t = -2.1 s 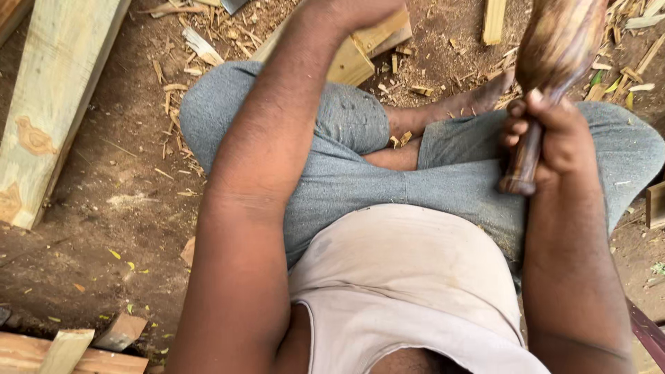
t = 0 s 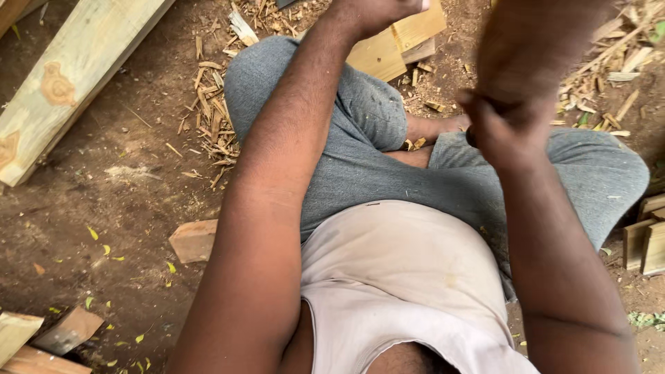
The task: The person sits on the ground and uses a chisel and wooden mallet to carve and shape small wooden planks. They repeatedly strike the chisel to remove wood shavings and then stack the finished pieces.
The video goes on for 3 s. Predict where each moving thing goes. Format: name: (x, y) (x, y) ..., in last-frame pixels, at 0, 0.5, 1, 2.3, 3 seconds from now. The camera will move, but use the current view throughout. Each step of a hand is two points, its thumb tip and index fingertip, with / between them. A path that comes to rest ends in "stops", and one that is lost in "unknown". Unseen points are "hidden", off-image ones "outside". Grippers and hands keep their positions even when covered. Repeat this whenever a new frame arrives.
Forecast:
dark wooden mallet: (525, 62) (552, 62) (500, 62) (469, 78) (593, 105)
chisel with green and red handle: hidden outside hidden hidden (419, 34)
right hand: (464, 92)/(497, 66) (535, 112)/(526, 68) (498, 95)/(504, 72) (469, 124)/(478, 113) (575, 171)/(556, 131)

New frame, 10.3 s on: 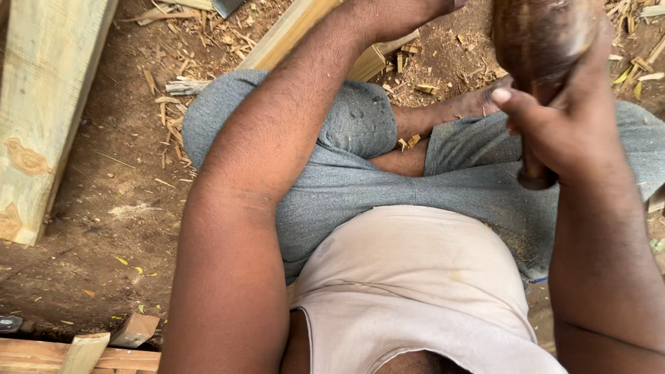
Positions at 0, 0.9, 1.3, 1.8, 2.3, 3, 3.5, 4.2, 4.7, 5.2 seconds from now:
dark wooden mallet: (542, 62) (571, 89) (625, 122) (540, 91) (541, 59) (508, 61) (499, 63) (494, 52) (500, 53) (493, 58)
chisel with green and red handle: hidden hidden (430, 8) outside (527, 82) (478, 65) (469, 69) (460, 65) (466, 65) (461, 72)
left hand: outside/(449, 1) (467, 13)/(451, 13) (465, 14)/(452, 6) (485, 13)/outside (546, 67)/(539, 52) outside (383, 25)/outside outside outside outside
right hand: (514, 101)/(589, 21) (529, 126)/(603, 60) (588, 132)/(591, 128) (508, 130)/(541, 96) (516, 99)/(505, 80) (485, 80)/(470, 82) (480, 83)/(466, 87) (471, 79)/(461, 83) (479, 78)/(466, 82) (470, 86)/(458, 90)

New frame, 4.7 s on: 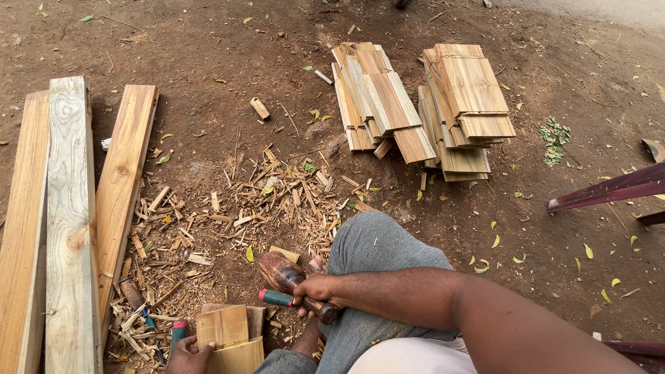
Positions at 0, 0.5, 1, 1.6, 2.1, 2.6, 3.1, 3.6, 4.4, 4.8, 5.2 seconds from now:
dark wooden mallet: (291, 278) (294, 281) (294, 286) (297, 296) (298, 301) (288, 292) (292, 291) (282, 256) (279, 274) (304, 248) (272, 283)
chisel with green and red handle: (287, 300) (291, 304) (292, 309) (174, 344) (166, 330) hidden hidden hidden hidden (228, 292) (232, 293)
left hand: (218, 338)/(195, 333) (207, 335)/(189, 329) (273, 299)/(277, 294) (138, 337)/(148, 322) (138, 319)/(145, 306) (191, 303)/(199, 307) (221, 291)/(222, 292) (226, 290)/(225, 292) (226, 287)/(227, 283) (240, 286)/(230, 278) (244, 290)/(239, 283)
right hand: (297, 297)/(300, 301) (301, 302)/(304, 306) (303, 304)/(307, 295) (304, 308)/(308, 298) (296, 312)/(305, 296) (290, 302)/(293, 291) (291, 302)/(294, 292) (277, 271)/(280, 242) (276, 296)/(274, 255) (297, 260)/(303, 256) (277, 305)/(260, 259)

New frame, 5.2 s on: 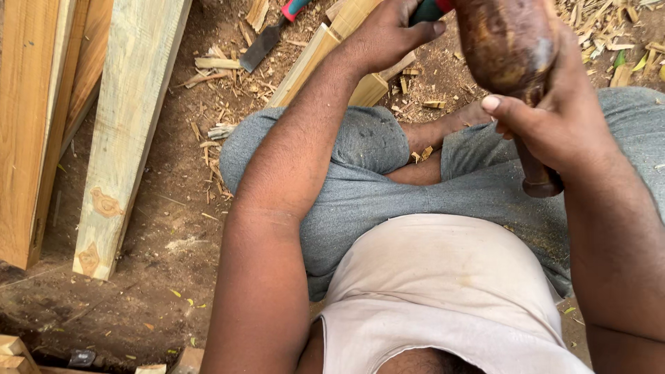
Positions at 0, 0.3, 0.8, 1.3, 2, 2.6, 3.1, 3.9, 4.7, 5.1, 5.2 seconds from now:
dark wooden mallet: (516, 68) (574, 66) (571, 63) (558, 68) (523, 67) (513, 64) (559, 60) (531, 44) (534, 59) (535, 36) (529, 38)
chisel with green and red handle: (424, 12) (423, 12) (421, 11) (423, 13) (426, 15) (436, 23) (445, 24) (472, 65) (507, 55) (501, 35) (497, 36)
short wooden plank with tenon ends: (332, 73) (332, 73) (332, 73) (332, 73) (332, 73) (332, 73) (332, 73) (332, 73) (372, 73) (365, 50) (351, 51)
left hand: (442, 26)/(439, 8) (435, 5)/outside (448, 18)/(440, 1) (431, 3)/(422, 6) (449, 15)/(441, 10) (456, 31)/(450, 14) (457, 41)/(457, 10) (504, 29)/(505, 15) (383, 17)/outside (353, 13)/outside (337, 14)/outside
right hand: (487, 99)/(549, 16) (531, 88)/(584, 30) (524, 86)/(575, 30) (526, 91)/(578, 32) (498, 95)/(544, 24) (497, 85)/(497, 87) (511, 97)/(590, 16) (510, 98)/(503, 75) (512, 78)/(500, 78) (507, 59)/(497, 55) (507, 59)/(499, 54)

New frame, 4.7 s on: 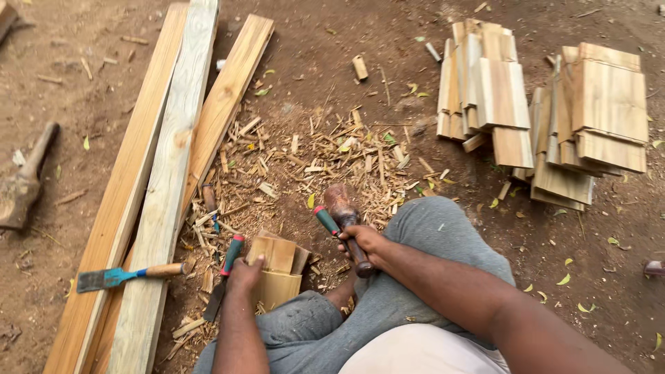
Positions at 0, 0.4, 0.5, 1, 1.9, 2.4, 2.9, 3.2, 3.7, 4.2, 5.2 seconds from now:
dark wooden mallet: (346, 220) (337, 213) (335, 215) (342, 217) (357, 202) (364, 202) (365, 205) (371, 197) (368, 202) (362, 216) (324, 235)
chisel with green and red handle: (332, 228) (321, 223) (320, 224) (328, 226) (342, 208) (350, 209) (351, 211) (357, 202) (353, 207) (347, 222) (326, 256)
short wooden plank with tenon ends: (270, 283) (261, 275) (252, 280) (225, 269) (221, 239) (236, 252) (288, 263) (306, 277) (237, 251) (260, 126) (273, 132)
left hand: (261, 253)/(242, 254) (243, 262)/(226, 259) (233, 268)/(217, 266) (190, 267)/(176, 277) (178, 314)/(142, 300) (196, 322)/(177, 312) (264, 338)/(274, 308) (304, 364)/(318, 322) (180, 309)/(182, 296) (223, 180)/(229, 177) (262, 216)/(256, 202)
right hand: (343, 234)/(342, 237) (332, 229)/(332, 229) (332, 229)/(332, 229) (340, 229)/(339, 229) (354, 215)/(352, 218) (362, 217)/(362, 217) (364, 218)/(363, 218) (369, 211)/(365, 214) (363, 215)/(361, 216) (358, 228)/(356, 231) (343, 267)/(346, 228)

